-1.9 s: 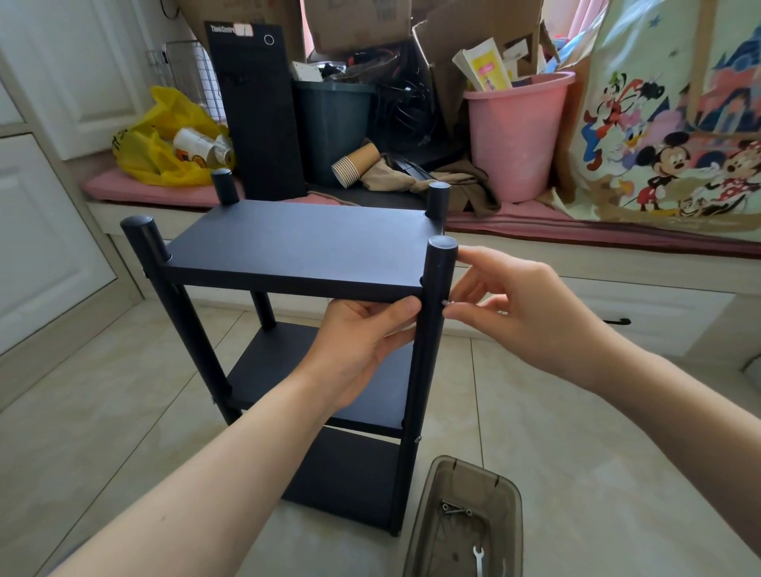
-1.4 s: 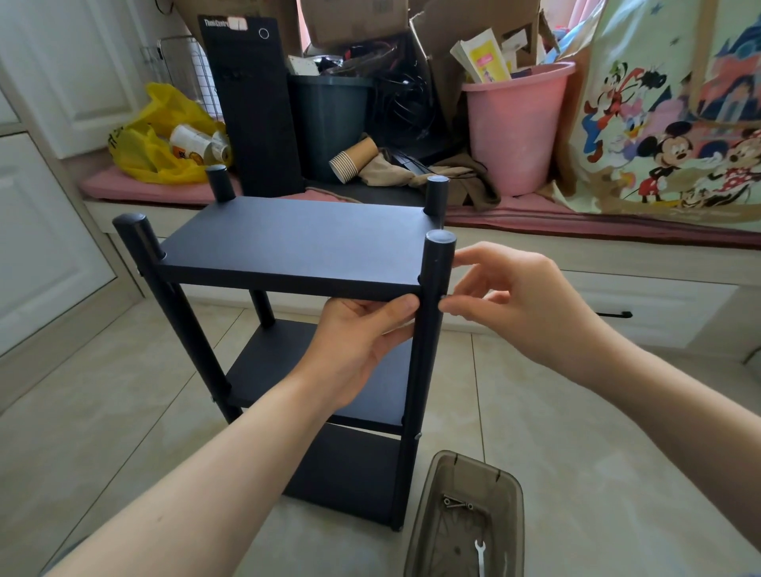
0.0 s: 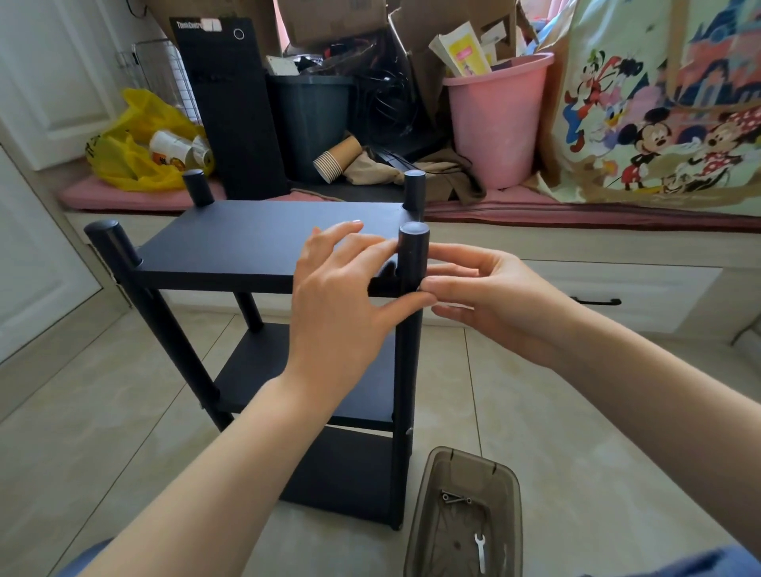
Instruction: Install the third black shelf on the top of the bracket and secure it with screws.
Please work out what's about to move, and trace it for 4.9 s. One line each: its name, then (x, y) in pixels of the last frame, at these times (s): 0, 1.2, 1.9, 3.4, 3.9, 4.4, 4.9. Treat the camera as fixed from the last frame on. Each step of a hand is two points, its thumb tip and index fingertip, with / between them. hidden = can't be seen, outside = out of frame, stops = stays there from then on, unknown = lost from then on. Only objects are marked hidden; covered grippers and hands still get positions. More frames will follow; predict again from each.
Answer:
black three-tier shelf rack: (291, 351) (312, 347) (349, 344) (313, 349) (291, 354) (233, 332) (225, 385)
small silver nut: hidden hidden outside (439, 387) hidden hidden hidden
left hand: (426, 282)/(394, 245) (422, 281)/(394, 248) (422, 276)/(400, 248) (425, 286)/(401, 255) (415, 274)/(391, 247) (234, 173)/(225, 185) (88, 374)/(85, 381)
right hand: (423, 284)/(408, 253) (452, 327)/(440, 340) (460, 559)/(462, 544) (437, 386)/(438, 389) (400, 339)/(389, 337) (303, 246)/(300, 253) (190, 328)/(194, 336)

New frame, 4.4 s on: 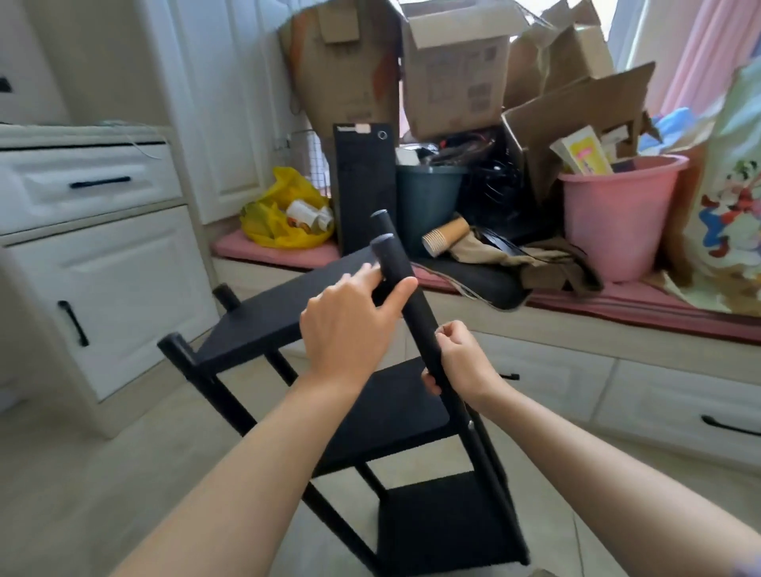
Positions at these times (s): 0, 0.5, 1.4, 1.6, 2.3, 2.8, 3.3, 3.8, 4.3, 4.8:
black three-tier shelf rack: (375, 410) (350, 457) (350, 487) (335, 490) (328, 495) (326, 504) (334, 505) stops
silver screw: hidden hidden (241, 568) (238, 568) outside outside outside outside outside outside
small silver nut: hidden hidden hidden hidden (231, 534) (247, 528) (252, 573) hidden hidden hidden
left hand: (412, 275)/(391, 278) (244, 422)/(239, 428) (242, 574)/(230, 567) (241, 568)/(227, 574) outside outside/(254, 520) outside/(255, 554) outside/(256, 556) outside/(253, 566) outside/(254, 564)
right hand: (438, 332)/(436, 340) (324, 392)/(325, 400) (308, 498)/(315, 505) (268, 517)/(272, 519) (233, 546)/(237, 544) (252, 532)/(253, 537) outside outside outside outside

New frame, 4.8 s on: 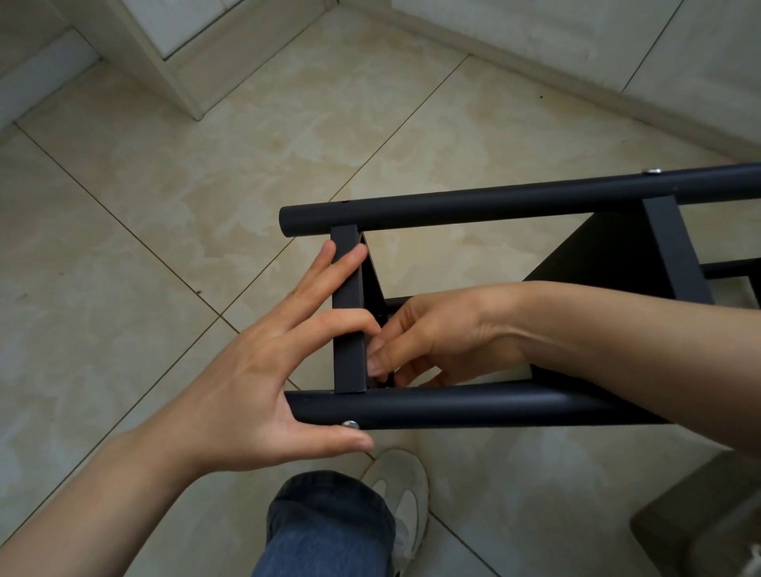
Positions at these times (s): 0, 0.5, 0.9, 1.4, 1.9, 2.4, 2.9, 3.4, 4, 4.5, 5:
left hand: (382, 441)/(387, 338) (380, 441)/(387, 340) (380, 441)/(387, 340) (380, 441)/(387, 340) (380, 441)/(387, 340) (381, 442)/(388, 341) (380, 441)/(387, 340) (380, 441)/(387, 340) (380, 441)/(387, 340) (380, 443)/(389, 339) (383, 432)/(381, 279)

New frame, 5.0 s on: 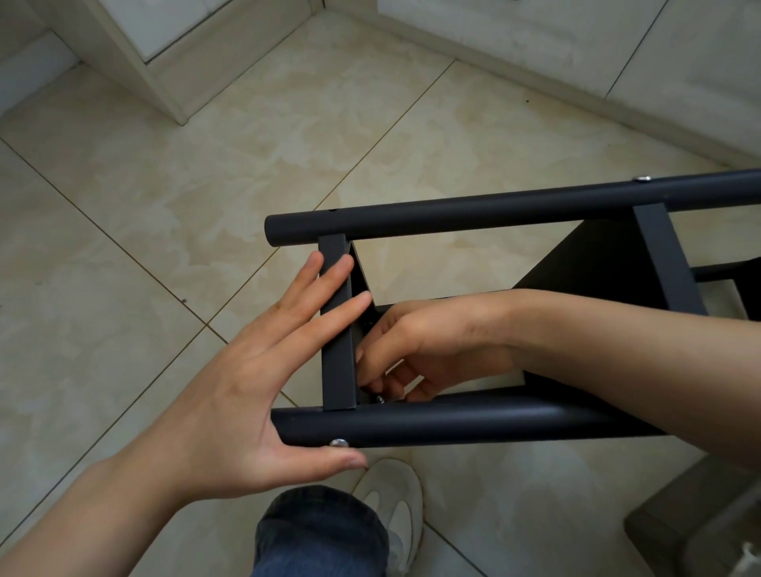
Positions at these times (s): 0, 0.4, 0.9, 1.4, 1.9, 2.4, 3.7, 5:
black three-tier shelf rack: (571, 307) (572, 307) (571, 307) (570, 307) (569, 307) (566, 307) (656, 334) hidden
silver screw: (339, 444) (339, 444) (339, 443) (339, 443) (338, 444) (339, 443) (348, 393) hidden
left hand: (375, 448)/(370, 288) (371, 448)/(374, 296) (374, 447)/(375, 300) (373, 448)/(376, 303) (374, 447)/(378, 307) (373, 445)/(376, 305) (361, 408)/(339, 346) unknown
right hand: (349, 390)/(362, 402) (346, 391)/(366, 409) (346, 391)/(360, 408) (339, 366)/(358, 400) (344, 385)/(359, 408) (347, 382)/(358, 405) (475, 405)/(449, 382) unknown

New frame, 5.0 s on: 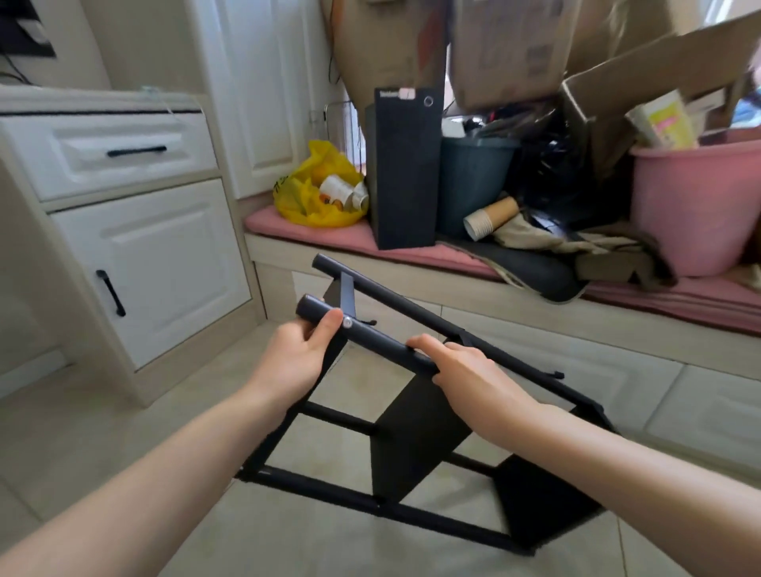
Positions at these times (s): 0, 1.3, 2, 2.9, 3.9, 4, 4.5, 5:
black three-tier shelf rack: (416, 422) (383, 433) (366, 438) (469, 460) (451, 466) (450, 467) (466, 468) (473, 464)
silver screw: (347, 322) (360, 282) (381, 321) hidden hidden hidden hidden hidden
left hand: (336, 305)/(339, 307) (399, 306)/(326, 249) (413, 334)/(379, 256) (405, 373)/(382, 288) (427, 446)/(421, 459) (463, 449)/(461, 438) (509, 388)/(525, 373) (506, 394)/(512, 382)
right hand: (440, 377)/(404, 340) (466, 341)/(467, 310) (451, 347)/(451, 330) (526, 448)/(526, 430) (505, 483)/(498, 465) (505, 481)/(498, 463) (510, 471)/(507, 471) (505, 471)/(513, 476)

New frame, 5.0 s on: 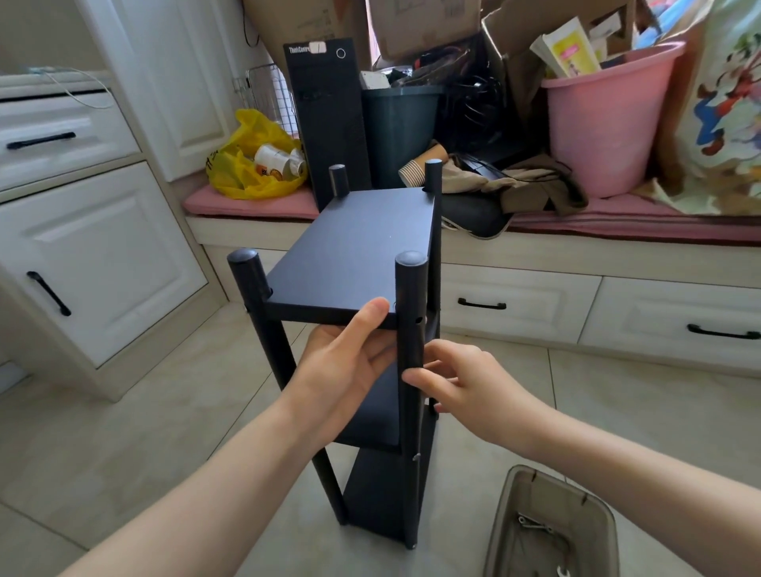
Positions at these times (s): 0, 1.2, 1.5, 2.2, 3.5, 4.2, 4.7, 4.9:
black three-tier shelf rack: (369, 366) (373, 383) (375, 383) (373, 381) (386, 368) (366, 384) (370, 376) (374, 375)
translucent brown plastic box: (551, 532) (547, 569) (534, 562) outside (482, 565) stops
silver screw: (534, 525) (534, 525) (534, 525) (534, 525) hidden (443, 455) (450, 376) (448, 340)
left hand: (380, 301)/(399, 296) (409, 322)/(415, 306) (411, 322)/(418, 309) (413, 323)/(421, 315) (429, 325)/(425, 309) (420, 323)/(427, 296) (414, 323)/(415, 299) (414, 324)/(418, 303)
right hand: (401, 370)/(406, 372) (478, 537)/(525, 527) (469, 576)/(497, 531) (430, 542)/(442, 556) (474, 553)/(470, 541) (449, 452)/(451, 447) (462, 364)/(473, 370) (460, 344)/(470, 346)

